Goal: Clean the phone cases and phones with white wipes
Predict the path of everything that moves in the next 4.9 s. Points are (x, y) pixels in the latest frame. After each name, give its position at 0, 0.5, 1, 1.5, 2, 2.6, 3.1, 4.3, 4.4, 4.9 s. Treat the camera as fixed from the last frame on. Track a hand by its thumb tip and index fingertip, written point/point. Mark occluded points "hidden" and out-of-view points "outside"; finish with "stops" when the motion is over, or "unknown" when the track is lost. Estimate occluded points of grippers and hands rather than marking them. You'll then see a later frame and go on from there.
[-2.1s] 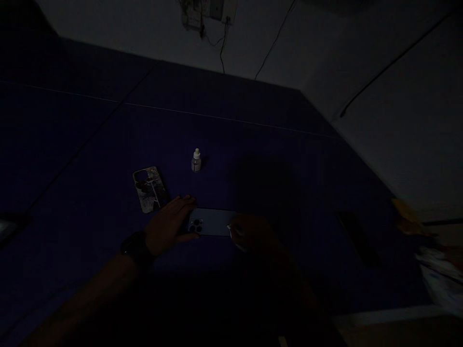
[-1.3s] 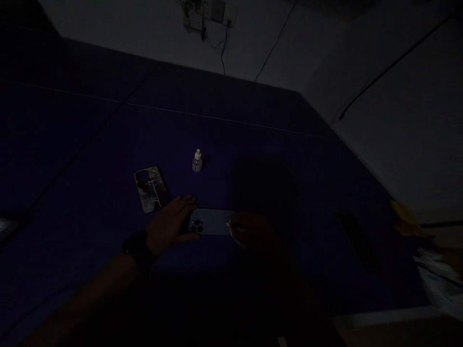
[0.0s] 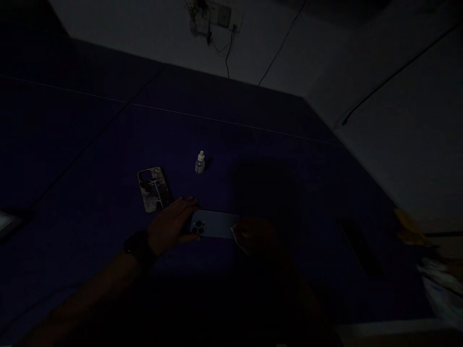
white wipe: (237, 239) (234, 244) (232, 239) (235, 238) (230, 244) (232, 238) (230, 243) (223, 235) (223, 240) (217, 242)
right hand: (232, 231)/(231, 234) (231, 234)/(230, 237) (230, 230)/(228, 234) (230, 230)/(228, 234) (228, 233)/(225, 236) (228, 230)/(227, 234) (222, 232)/(223, 237) (217, 227)/(217, 231) (217, 230)/(216, 234) (215, 231)/(215, 234)

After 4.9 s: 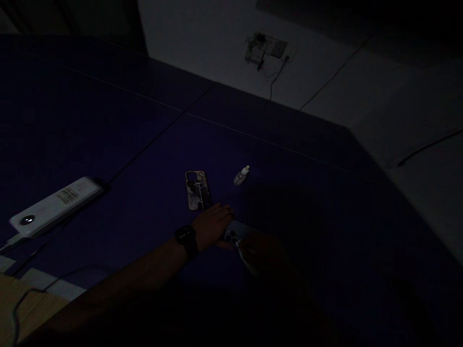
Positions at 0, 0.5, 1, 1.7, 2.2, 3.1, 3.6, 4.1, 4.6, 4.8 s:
light blue smartphone: (239, 230) (239, 229) (241, 230) (246, 238) (243, 236) (244, 238) (239, 233) (232, 236) stops
white wipe: (245, 256) (243, 252) (246, 254) (260, 256) (251, 254) (253, 260) (247, 255) (238, 236) (241, 238) (236, 237)
right hand: (244, 245)/(242, 248) (244, 242)/(242, 246) (245, 241)/(243, 245) (257, 240)/(256, 246) (249, 240)/(247, 244) (252, 245)/(249, 250) (246, 241)/(244, 245) (235, 225)/(234, 228) stops

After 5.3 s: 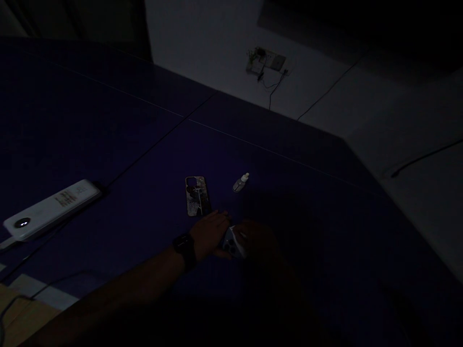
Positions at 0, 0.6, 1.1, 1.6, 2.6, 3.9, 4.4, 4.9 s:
light blue smartphone: (231, 246) (240, 246) (246, 248) (233, 246) (233, 245) (237, 247) stops
white wipe: (237, 243) (252, 251) (268, 258) (236, 242) (237, 243) (245, 250) (246, 251) (250, 254)
left hand: (231, 259)/(234, 224) (231, 260)/(235, 224) (229, 263)/(235, 223) (229, 261)/(235, 223) (225, 259)/(233, 223) (225, 256)/(234, 229) (225, 255)/(234, 229) (224, 252)/(234, 227)
right hand: (237, 232)/(235, 235) (247, 238)/(246, 241) (266, 246)/(260, 247) (234, 231)/(234, 235) (234, 235)/(234, 237) (241, 244)/(240, 245) (242, 245)/(242, 247) (247, 246)/(247, 249)

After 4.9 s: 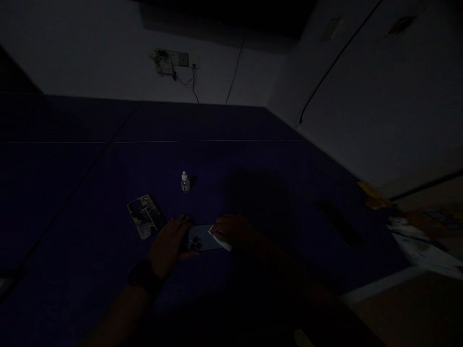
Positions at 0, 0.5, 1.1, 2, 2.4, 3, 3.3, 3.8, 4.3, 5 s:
patterned phone case: (145, 216) (145, 216) (145, 216) (145, 216) (145, 216) (145, 216) (145, 216) (145, 216) (144, 206) (154, 205)
white wipe: (219, 239) (224, 237) (232, 249) (234, 238) (237, 239) (232, 216) (209, 189) (210, 188) (215, 190) (215, 190)
left hand: (197, 252)/(195, 225) (196, 251)/(195, 226) (197, 252)/(195, 226) (196, 252)/(194, 226) (197, 253)/(195, 227) (198, 255)/(196, 228) (198, 255)/(196, 227) (198, 256)/(197, 225) (165, 214)/(154, 206) (161, 212)/(143, 201)
right hand: (214, 235)/(216, 236) (218, 233)/(218, 234) (225, 242)/(225, 243) (228, 232)/(228, 234) (232, 233)/(231, 235) (228, 208)/(226, 209) (208, 184)/(207, 185) (205, 198)/(203, 189) (214, 257)/(207, 229) (214, 251)/(206, 233)

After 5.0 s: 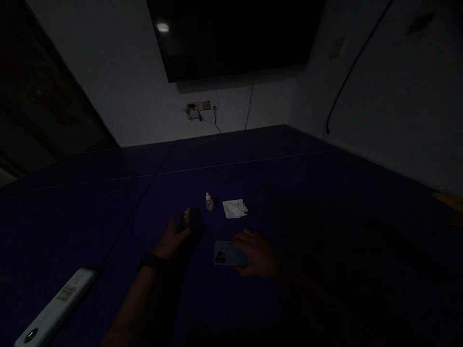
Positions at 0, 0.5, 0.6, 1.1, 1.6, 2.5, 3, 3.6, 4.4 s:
light blue smartphone: (232, 254) (234, 230) (234, 229) (238, 235) hidden hidden hidden hidden hidden
patterned phone case: (185, 223) (222, 245) (226, 246) (226, 243) (230, 251) (228, 256) (232, 260) (220, 250) (234, 246)
left hand: (190, 228)/(177, 218) (230, 256)/(224, 232) (238, 259)/(227, 233) (236, 244)/(226, 229) (217, 229)/(222, 232) (215, 244)/(217, 245) (219, 255)/(219, 256) (203, 239)/(206, 242) (229, 256)/(226, 240)
right hand: (237, 270)/(229, 250) (231, 245)/(238, 225) (230, 242)/(235, 227) (239, 234)/(234, 232) (240, 237)/(238, 235) (234, 243)/(229, 241) (238, 244)/(234, 251) (235, 249)/(235, 242) (223, 255)/(226, 234)

